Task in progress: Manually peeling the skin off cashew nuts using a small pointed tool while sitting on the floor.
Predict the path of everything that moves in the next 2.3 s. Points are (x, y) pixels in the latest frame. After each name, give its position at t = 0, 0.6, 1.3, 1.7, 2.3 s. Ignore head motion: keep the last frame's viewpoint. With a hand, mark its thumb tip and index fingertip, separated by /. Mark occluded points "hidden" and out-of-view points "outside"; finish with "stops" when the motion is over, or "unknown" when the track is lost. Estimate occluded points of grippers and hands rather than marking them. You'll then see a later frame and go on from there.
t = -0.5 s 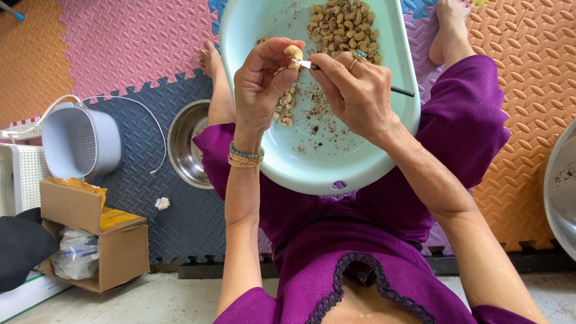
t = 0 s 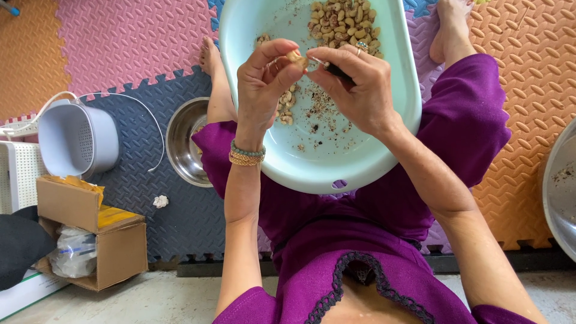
cashew nut: (296, 59) (310, 62) (313, 61) (299, 57) (300, 58)
small black-handled peeling knife: (337, 71) (344, 60) (351, 65) (352, 80) (359, 78)
left hand: (299, 75)/(292, 46) (304, 73)/(301, 54) (314, 81)/(308, 47) (301, 79)/(289, 42) (304, 80)/(292, 45)
right hand: (309, 75)/(311, 51) (317, 66)/(315, 50) (320, 62)/(325, 52) (318, 75)/(316, 64) (317, 70)/(317, 60)

